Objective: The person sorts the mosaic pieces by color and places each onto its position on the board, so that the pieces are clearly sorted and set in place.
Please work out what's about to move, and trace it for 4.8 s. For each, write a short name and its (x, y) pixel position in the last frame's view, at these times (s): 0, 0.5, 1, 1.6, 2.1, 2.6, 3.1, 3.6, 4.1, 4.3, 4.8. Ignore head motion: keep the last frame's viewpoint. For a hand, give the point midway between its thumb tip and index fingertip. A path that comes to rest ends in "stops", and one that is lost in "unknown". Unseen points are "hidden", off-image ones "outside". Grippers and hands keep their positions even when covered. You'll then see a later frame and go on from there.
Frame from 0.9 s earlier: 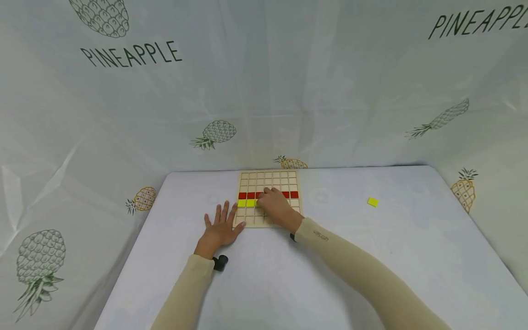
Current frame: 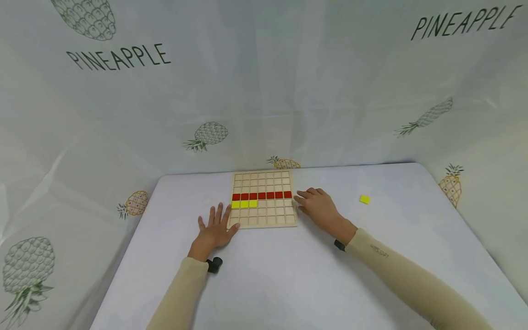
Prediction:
yellow square mosaic tile: (365, 199) (365, 199) (364, 200) (363, 201) (360, 201) (342, 200) (312, 198) (286, 197) (269, 198) (265, 200) (260, 203)
right hand: (299, 206) (335, 205) (361, 205) (369, 205) (366, 205) (348, 203) (318, 201) (290, 200) (271, 201) (268, 203) (262, 206)

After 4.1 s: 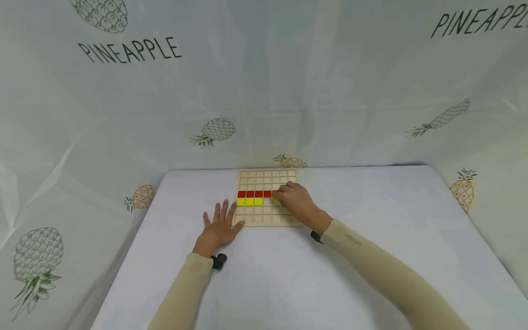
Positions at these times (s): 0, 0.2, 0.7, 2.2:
yellow square mosaic tile: (276, 196) (271, 198) (266, 201) (268, 203)
right hand: (277, 200) (274, 201) (268, 205) (290, 209)

